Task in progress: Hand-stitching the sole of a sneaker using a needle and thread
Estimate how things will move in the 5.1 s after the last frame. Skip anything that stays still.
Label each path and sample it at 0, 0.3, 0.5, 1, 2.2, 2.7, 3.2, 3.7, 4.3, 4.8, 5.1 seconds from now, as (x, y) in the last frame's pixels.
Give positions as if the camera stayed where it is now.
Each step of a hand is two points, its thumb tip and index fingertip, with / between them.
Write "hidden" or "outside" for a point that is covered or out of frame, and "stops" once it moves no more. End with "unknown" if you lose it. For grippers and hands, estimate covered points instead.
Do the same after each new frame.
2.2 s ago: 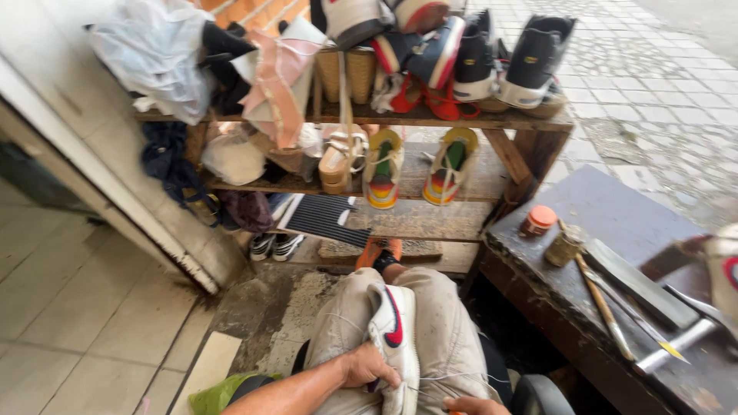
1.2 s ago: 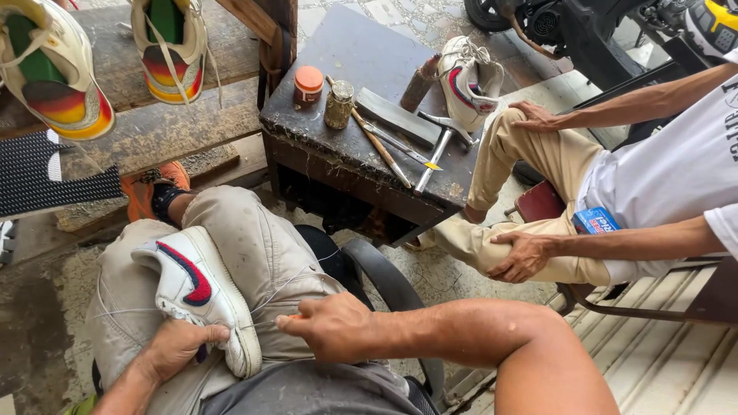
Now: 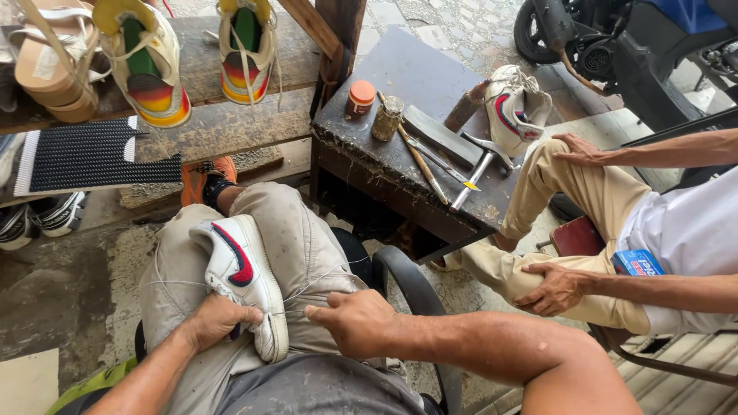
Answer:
white sneaker with red swoosh: (248, 284) (247, 284) (247, 284) (246, 283) (251, 281) (251, 282) (249, 297) (250, 291) (235, 279) (234, 271) (225, 286)
orange-handled stitching awl: (311, 309) (324, 319) (313, 314) (307, 311) hidden hidden (367, 277) (363, 286) (332, 256) stops
white stitching thread: (314, 282) (314, 282) (314, 282) (314, 282) (314, 282) (314, 282) (314, 282) (314, 282) (249, 277) (186, 273) (144, 293)
left hand: (263, 318)/(265, 294) (264, 317)/(268, 293) (265, 316)/(269, 292) (265, 316)/(268, 293) (268, 317)/(269, 296) (261, 303)/(257, 294) (254, 309)/(262, 294) (272, 305)/(266, 300) (229, 242)/(255, 269) (114, 280)/(111, 300) outside/(12, 318)
right hand: (332, 325)/(302, 310) (323, 326)/(310, 312) (321, 320)/(302, 308) (322, 321)/(300, 308) (305, 337)/(278, 318) (286, 305)/(292, 307) (293, 296)/(314, 286) (289, 295)/(307, 295) (256, 305)/(236, 273) (264, 303)/(271, 308) (280, 314)/(283, 319)

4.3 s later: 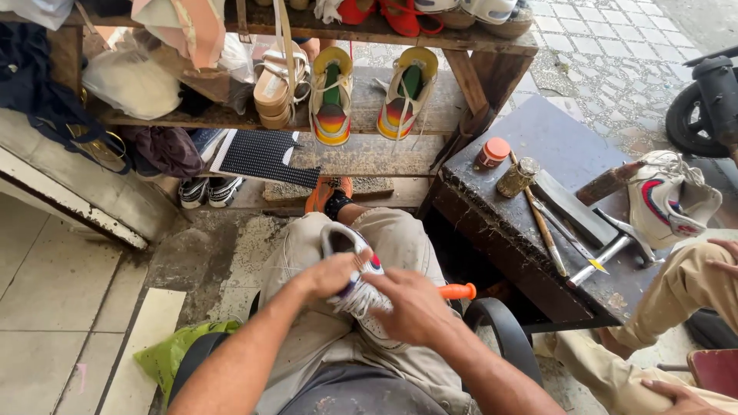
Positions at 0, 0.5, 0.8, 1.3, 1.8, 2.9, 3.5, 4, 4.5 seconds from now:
white sneaker with red swoosh: (360, 282) (359, 276) (351, 286) (366, 292) (364, 304) stops
orange-handled stitching awl: (453, 292) (453, 292) (453, 292) (453, 292) (473, 314) (460, 306) (437, 361) (442, 365) (430, 354)
white stitching thread: (360, 285) (314, 266) (293, 271) (290, 282) (287, 290) hidden (398, 302) (403, 303) (303, 287)
left hand: (370, 250)/(374, 280) (274, 253)/(267, 267) (221, 252)/(231, 256) (381, 302)/(370, 305) (366, 304)/(380, 309) (377, 302)/(369, 303) (378, 299)/(372, 297) (380, 311)/(377, 304) (280, 249)/(252, 227)
right hand: (370, 312)/(363, 278) (376, 313)/(381, 320) (388, 328)/(391, 333) (369, 355)/(378, 363) (404, 311)/(414, 315) (445, 327)/(460, 314) (401, 318)/(406, 298) (411, 324)/(421, 302) (407, 349)/(419, 329)

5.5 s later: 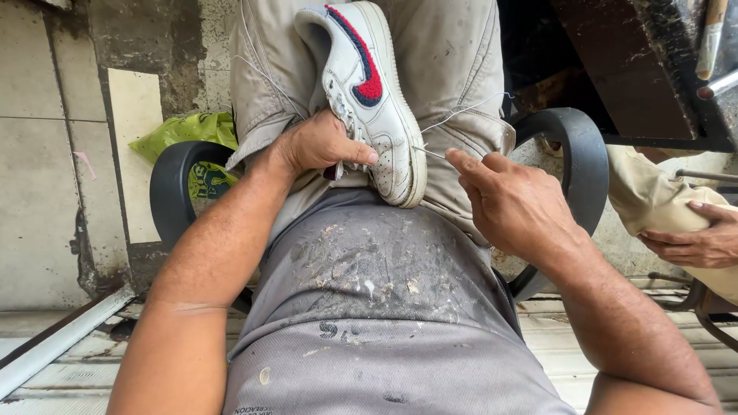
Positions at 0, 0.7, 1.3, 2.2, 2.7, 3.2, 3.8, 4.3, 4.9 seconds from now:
white sneaker with red swoosh: (371, 106) (378, 105) (383, 103) (395, 83) (397, 87) (382, 68) (390, 75) (386, 107) (389, 89)
orange-handled stitching awl: (438, 154) (436, 147) (588, 151) (583, 109) (555, 68) (516, 74) (516, 74) (551, 94) (541, 142)
white stitching thread: (452, 115) (452, 115) (452, 115) (452, 115) (393, 91) (336, 67) hidden hidden hidden
left hand: (381, 163)/(393, 136) (392, 153)/(403, 140) (399, 150)/(399, 127) (425, 105)/(403, 84) outside/(413, 67) (294, 58)/(294, 65) (371, 137)/(351, 87) (380, 136)/(401, 116) (421, 111)/(385, 117)
right hand: (465, 178)/(450, 157) (482, 155)/(440, 135) (460, 148)/(422, 134) (464, 106)/(470, 112) (427, 96)/(422, 35) (413, 152)/(416, 144) (407, 160)/(419, 166) (445, 109)/(455, 119) (450, 121)/(455, 123)

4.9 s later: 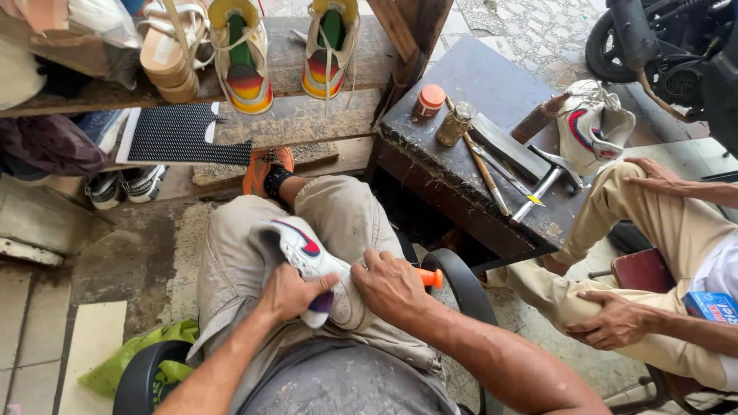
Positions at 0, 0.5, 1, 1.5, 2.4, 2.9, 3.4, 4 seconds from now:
white sneaker with red swoosh: (317, 267) (313, 275) (308, 273) (304, 277) (309, 274) (319, 266) (312, 262) (312, 262)
orange-handled stitching awl: (427, 278) (465, 278) (382, 322) (362, 300) (421, 298) (429, 240) (434, 253) (435, 250)
white stitching thread: hidden (358, 281) (362, 278) (362, 278) (362, 278) (362, 278) (261, 274) (262, 265)
left hand: (339, 276)/(318, 287) (320, 264)/(309, 282) (335, 297)/(329, 278) (320, 303)/(319, 281) (330, 305)/(323, 281) (343, 275)/(333, 277) (220, 272)/(220, 272) (204, 246)/(204, 253)
right hand: (362, 278)/(366, 279) (365, 287)/(390, 286) (385, 329)/(378, 304) (377, 311)/(367, 299) (355, 299)/(355, 301) (370, 264)/(382, 273) (373, 266)/(387, 273) (375, 264)/(381, 274)

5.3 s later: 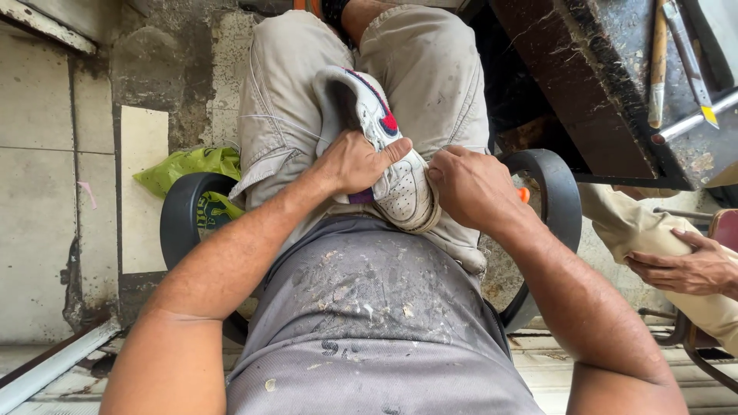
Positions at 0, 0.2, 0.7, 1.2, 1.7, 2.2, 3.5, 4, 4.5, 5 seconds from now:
orange-handled stitching awl: (521, 195) (555, 175) (501, 255) (511, 272) hidden hidden (475, 215) (495, 177) (521, 129) (590, 266)
white stitching thread: (277, 119) (438, 160) (461, 179) (454, 187) (458, 183) (445, 179) (461, 168) (451, 207) (466, 160) (527, 186)
left hand: (412, 129)/(386, 163) (409, 130)/(395, 149) (405, 141)/(399, 137) (396, 142)/(395, 138) (397, 146)/(392, 137) (393, 146)/(391, 137) (393, 149)/(390, 136) (400, 153)/(396, 140) (388, 157)/(388, 145) (338, 156)/(324, 149)
right hand: (434, 172)/(443, 176) (445, 173)/(468, 171) (454, 214)/(470, 171) (449, 227)/(465, 205) (475, 221)/(477, 206) (466, 192)/(466, 185) (495, 163)/(500, 149) (476, 255)/(474, 233) (506, 128)/(550, 59) (600, 207)/(601, 176)

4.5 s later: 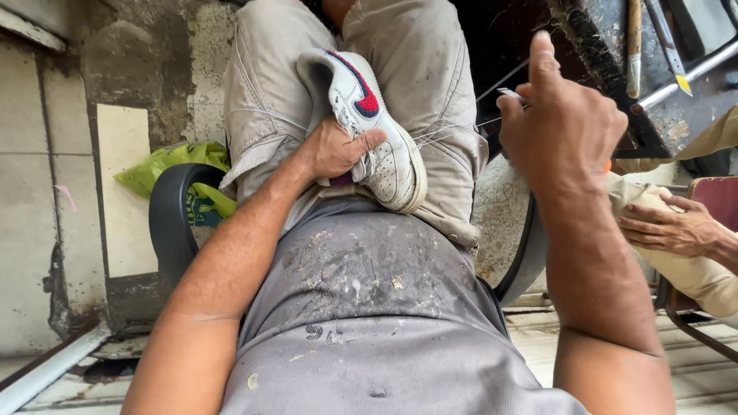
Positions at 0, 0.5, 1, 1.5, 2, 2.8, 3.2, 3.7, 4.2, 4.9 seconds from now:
white sneaker with red swoosh: (369, 129) (375, 124) (375, 124) (375, 124) (375, 124) (371, 123) (369, 122) (368, 122) (369, 123) (387, 126)
orange-handled stitching awl: (513, 96) (587, 222) (499, 191) (449, 157) (434, 148) (438, 165) (445, 175) (454, 189) (463, 203) (490, 220)
white stitching thread: (461, 129) (522, 150) (255, 126) (263, 135) (261, 137) (212, 123) (203, 119) (196, 125) (171, 124) (457, 147)
left hand: (381, 134)/(380, 124) (332, 133)/(316, 129) (196, 107)/(193, 121) (218, 120)/(213, 135) (223, 125)/(216, 139) (116, 99)/(108, 119) (75, 77)/(56, 63) (38, 46)/(37, 45) (16, 46)/(25, 60) (404, 165)/(425, 141)
right hand: (498, 97)/(540, 21) (595, 163)/(596, 132) (492, 191)/(489, 165) (438, 150)/(461, 176) (432, 152)/(423, 141) (430, 156)/(420, 151) (400, 179)/(421, 140) (400, 184)/(436, 161) (402, 182)/(432, 159) (475, 233)/(483, 197)

